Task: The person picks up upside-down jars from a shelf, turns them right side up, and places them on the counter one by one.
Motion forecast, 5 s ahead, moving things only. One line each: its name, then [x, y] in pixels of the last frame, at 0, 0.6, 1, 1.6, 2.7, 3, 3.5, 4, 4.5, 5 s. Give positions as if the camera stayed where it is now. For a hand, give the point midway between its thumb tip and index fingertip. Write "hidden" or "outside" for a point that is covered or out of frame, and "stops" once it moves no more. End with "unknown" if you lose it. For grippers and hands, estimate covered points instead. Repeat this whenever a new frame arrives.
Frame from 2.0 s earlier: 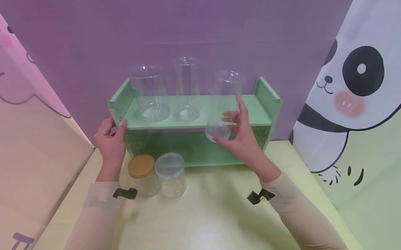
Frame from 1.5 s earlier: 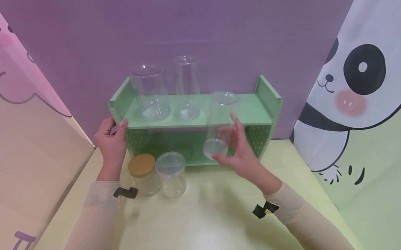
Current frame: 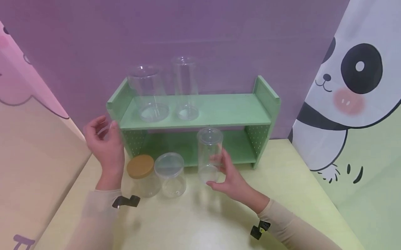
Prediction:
tall clear plastic jar: [209, 156] [205, 160] [202, 164] [198, 159] [205, 155] [211, 153] [218, 163] [214, 169] stops
left hand: [110, 119] [187, 141] [197, 145] [180, 142] [172, 159] [181, 167] [200, 182] [205, 186] [202, 182] [134, 134]
right hand: [206, 161] [203, 166] [200, 169] [206, 167] [222, 146] [227, 140] [219, 143] [207, 151] stops

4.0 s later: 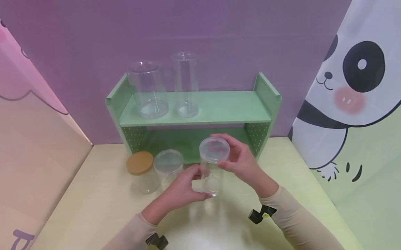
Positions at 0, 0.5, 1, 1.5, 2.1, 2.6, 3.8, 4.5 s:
tall clear plastic jar: [214, 167] [213, 165] [215, 165] [215, 166] [215, 165] [202, 165] [194, 164] [194, 165]
left hand: [204, 183] [202, 180] [134, 131] [114, 115] stops
right hand: [207, 149] [207, 149] [208, 149] [208, 150] [208, 150] [197, 151] [188, 152] [192, 150]

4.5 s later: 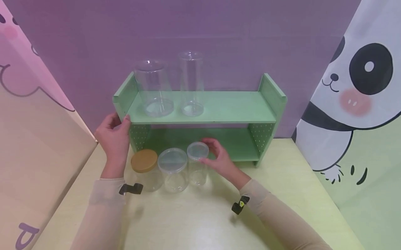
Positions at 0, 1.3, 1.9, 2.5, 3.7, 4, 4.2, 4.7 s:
tall clear plastic jar: [192, 84] [192, 84] [193, 85] [198, 85] [205, 121] [209, 128] [210, 135] [206, 152]
right hand: [196, 149] [191, 98] [188, 100] [191, 102] [201, 136] [204, 144] [204, 150] [201, 164]

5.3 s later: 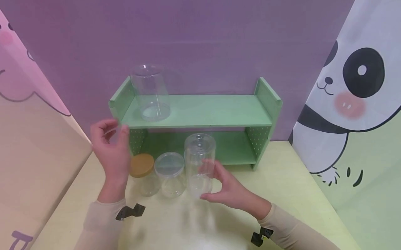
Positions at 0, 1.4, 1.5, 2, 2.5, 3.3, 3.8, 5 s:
tall clear plastic jar: [200, 165] [194, 171] [194, 170] [197, 165] [202, 160] [210, 162] [215, 170] [216, 179]
left hand: [121, 123] [189, 153] [186, 153] [174, 153] [169, 160] [183, 177] [191, 184] [200, 188]
right hand: [196, 177] [196, 182] [198, 181] [211, 170] [219, 158] [222, 147] [216, 151] [204, 164]

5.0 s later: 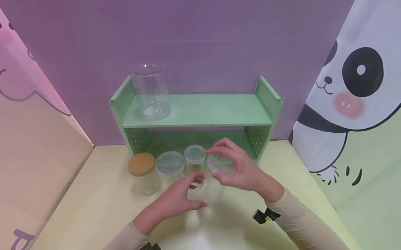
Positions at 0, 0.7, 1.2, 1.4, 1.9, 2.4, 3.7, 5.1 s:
tall clear plastic jar: [216, 178] [220, 175] [222, 174] [222, 171] [219, 168] [216, 168] stops
left hand: [200, 187] [123, 125] [120, 115] [120, 116] stops
right hand: [204, 163] [208, 163] [211, 160] [211, 158] [207, 155] [205, 155] [202, 153] [267, 119]

